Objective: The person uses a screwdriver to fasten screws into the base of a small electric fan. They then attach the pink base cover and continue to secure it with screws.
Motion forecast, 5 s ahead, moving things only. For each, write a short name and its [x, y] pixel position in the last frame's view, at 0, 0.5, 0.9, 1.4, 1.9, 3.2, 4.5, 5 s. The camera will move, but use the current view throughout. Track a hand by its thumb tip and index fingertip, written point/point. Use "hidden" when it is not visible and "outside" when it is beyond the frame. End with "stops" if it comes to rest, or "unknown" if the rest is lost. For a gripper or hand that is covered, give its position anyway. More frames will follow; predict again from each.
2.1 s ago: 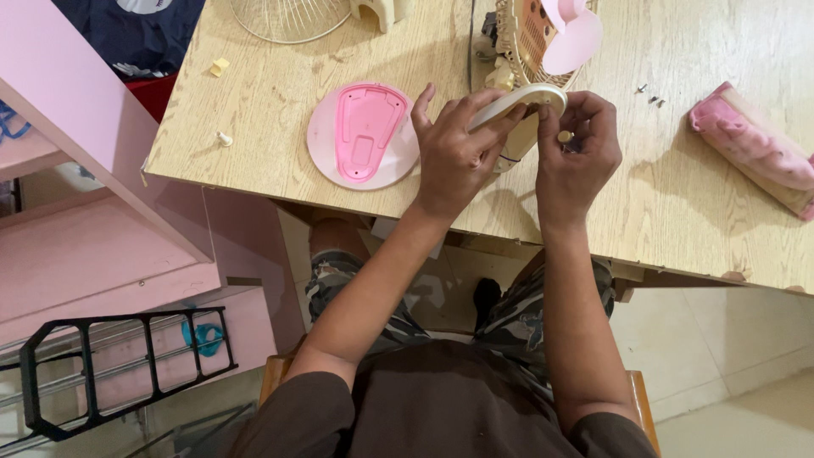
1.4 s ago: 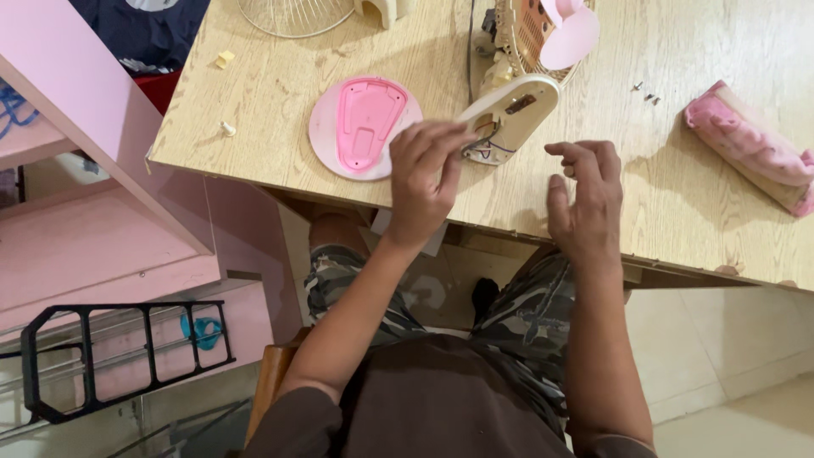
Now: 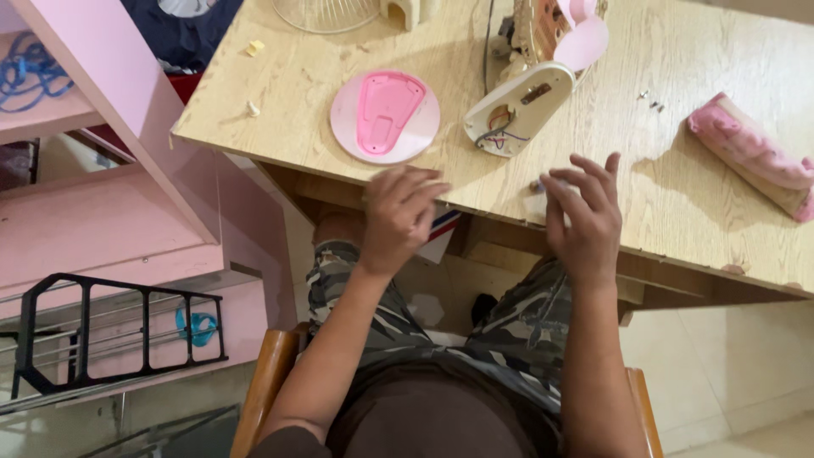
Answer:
round pink base cover: [385, 116] [388, 128] [389, 158] [491, 170] [523, 154] [539, 122] [526, 122] [523, 123]
left hand: [433, 195]/[449, 184] [364, 193]/[386, 154] [360, 186]/[365, 179] [445, 190]/[442, 183] [473, 152]/[467, 141] [485, 140]/[480, 101] [481, 108]/[481, 97] [496, 131]/[489, 90]
right hand: [554, 189]/[542, 179] [466, 211]/[449, 193] [475, 205]/[461, 192] [517, 194]/[538, 166] [548, 165]/[566, 152] [526, 168]/[550, 140] [583, 117]/[581, 111] [578, 113]/[573, 112]

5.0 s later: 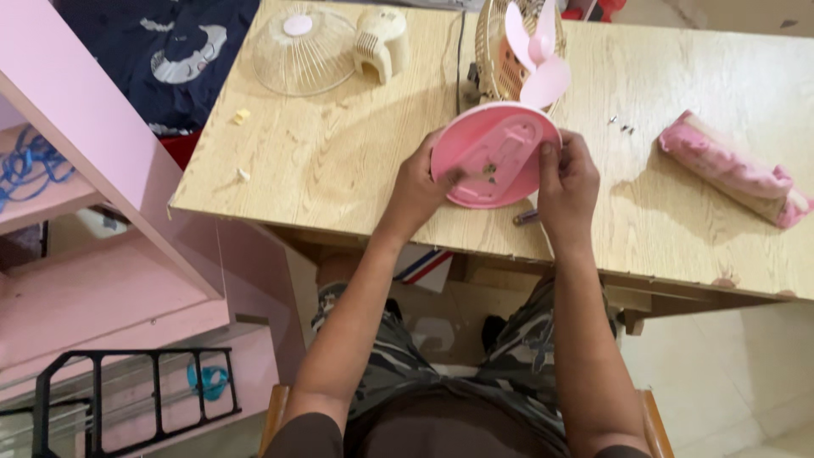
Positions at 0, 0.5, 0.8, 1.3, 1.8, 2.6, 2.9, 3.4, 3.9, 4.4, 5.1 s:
small cream electric fan with pink blades: [516, 66] [524, 45] [516, 30] [489, 40] [494, 55] [487, 63] [493, 88] [481, 88] [484, 73] [431, 57] hidden
round pink base cover: [495, 155] [501, 153] [512, 146] [514, 146] [510, 163] [508, 157] [496, 193] [481, 213] [496, 170] [497, 128] [500, 110]
left hand: [468, 167]/[458, 127] [482, 167]/[471, 145] [491, 169]/[483, 146] [492, 170]/[481, 151] [491, 178]/[483, 157] [486, 173]/[483, 157] [471, 211]/[463, 178] [467, 216]/[462, 188] [484, 165]/[473, 142] [482, 121]/[476, 102] [467, 147]/[462, 134]
right hand: [546, 142]/[542, 141] [514, 164]/[544, 126] [529, 142]/[574, 101] [529, 162]/[564, 120] [538, 163]/[557, 136] [531, 157]/[556, 136] [517, 202]/[550, 181] [496, 221]/[509, 194] [513, 170]/[540, 144] [519, 139]/[515, 131] [530, 136]/[521, 136]

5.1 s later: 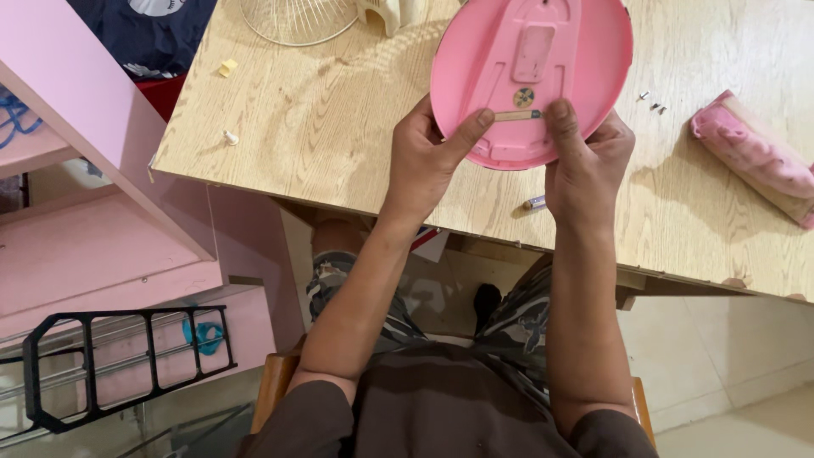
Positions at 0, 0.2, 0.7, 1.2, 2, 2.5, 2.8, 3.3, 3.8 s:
round pink base cover: [530, 71] [535, 69] [533, 69] [534, 67] [533, 69] [530, 85] stops
left hand: [487, 115]/[482, 97] [495, 123]/[489, 113] [488, 115]/[487, 123] [488, 117]/[488, 121] [494, 118]/[489, 107] [502, 115]/[495, 91] [502, 114]/[498, 96] [505, 117]/[500, 94] [500, 114]/[503, 101]
right hand: [563, 107]/[552, 104] [564, 102]/[556, 98] [564, 103]/[564, 81] [563, 100]/[559, 90] [565, 103]/[561, 94] [558, 118]/[557, 99] [561, 117]/[557, 106] [565, 121]/[560, 110] [562, 114]/[569, 84]

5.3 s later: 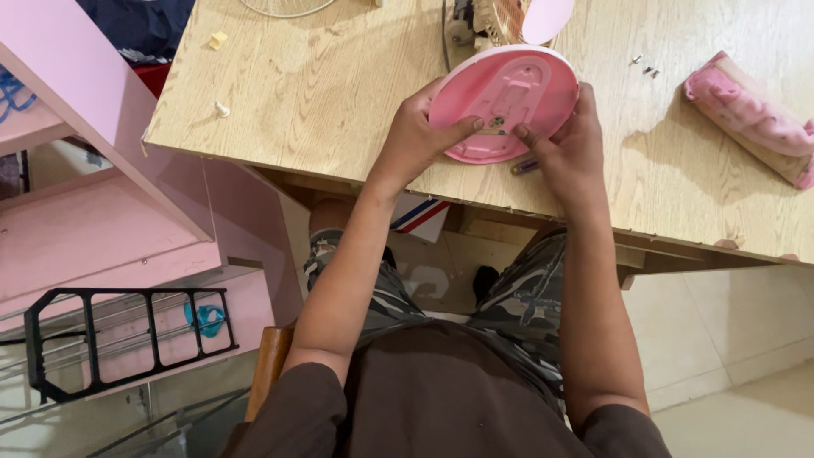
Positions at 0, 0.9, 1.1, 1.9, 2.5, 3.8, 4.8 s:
small cream electric fan with pink blades: [502, 25] [501, 29] [500, 27] [492, 12] [486, 1] outside [499, 4]
round pink base cover: [504, 104] [505, 106] [505, 103] [485, 73] [495, 86] [499, 91] [512, 93]
clear purple-handled screwdriver: [527, 165] [527, 165] [527, 165] [579, 148] [700, 68] [688, 66] [646, 85]
small silver screw: [635, 60] [635, 60] [635, 60] [635, 60] [635, 60] [620, 57] [555, 94]
left hand: [485, 123]/[476, 80] [482, 122]/[471, 93] [483, 120]/[472, 90] [469, 95]/[452, 64] [478, 110]/[471, 89] [481, 111]/[476, 89] [491, 108]/[470, 71]
right hand: [516, 127]/[549, 80] [534, 141]/[607, 83] [564, 168]/[578, 150] [535, 181]/[539, 161] [712, 88]/[720, 90] [691, 103]/[701, 99] [686, 121]/[693, 119]

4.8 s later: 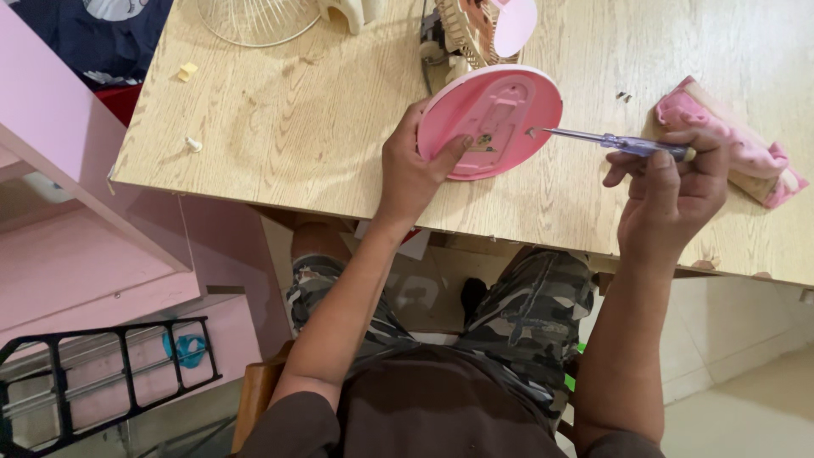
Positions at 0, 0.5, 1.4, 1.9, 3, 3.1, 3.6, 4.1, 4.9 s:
clear purple-handled screwdriver: [619, 142] [605, 144] [574, 161] [574, 167] [574, 169] [573, 168] [574, 169] [573, 169] [546, 188]
small silver screw: [532, 132] [516, 135] [484, 159] [484, 161] [484, 166] [484, 166] [485, 168] [484, 169] [478, 165]
left hand: [469, 138]/[447, 100] [473, 141]/[437, 89] [487, 170]/[495, 160] [482, 166]/[487, 151] [479, 170]/[483, 153] [477, 172]/[484, 153] [471, 178]/[486, 156] [479, 176]/[483, 158] [469, 178]/[479, 152]
right hand: [664, 150]/[670, 148] [652, 150]/[657, 148] [625, 162]/[628, 164] [621, 165]/[629, 166] [618, 168]/[622, 168] [619, 172]/[626, 167] [619, 167]/[626, 165] [617, 168]/[625, 165] [554, 203]/[552, 176]

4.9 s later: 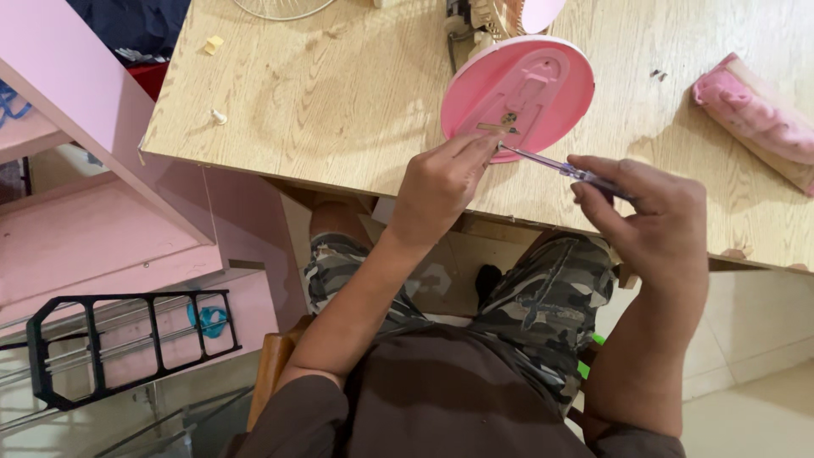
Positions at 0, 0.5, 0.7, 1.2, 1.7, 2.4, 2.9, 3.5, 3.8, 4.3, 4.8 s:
clear purple-handled screwdriver: [568, 170] [577, 176] [575, 167] [564, 149] [564, 147] [565, 141] [563, 141] [566, 139] [570, 139] stops
small silver screw: [499, 145] hidden hidden hidden hidden hidden hidden hidden hidden [549, 70] [553, 68]
left hand: [488, 160]/[499, 132] [522, 116]/[550, 92] [537, 102]/[562, 80] [542, 90]/[560, 57] [536, 102]/[556, 57] [542, 89]/[550, 64] [554, 76]/[539, 65] [561, 64]/[544, 66] [570, 67]/[548, 19] [549, 82]/[537, 39] [548, 76]/[533, 53]
right hand: [577, 187]/[576, 158] [579, 192]/[593, 168] [571, 182]/[586, 161] [558, 163]/[572, 141] [559, 160]/[571, 137] [561, 161]/[573, 137] [559, 158]/[572, 137] [564, 157]/[577, 136] [567, 156]/[579, 134] stops

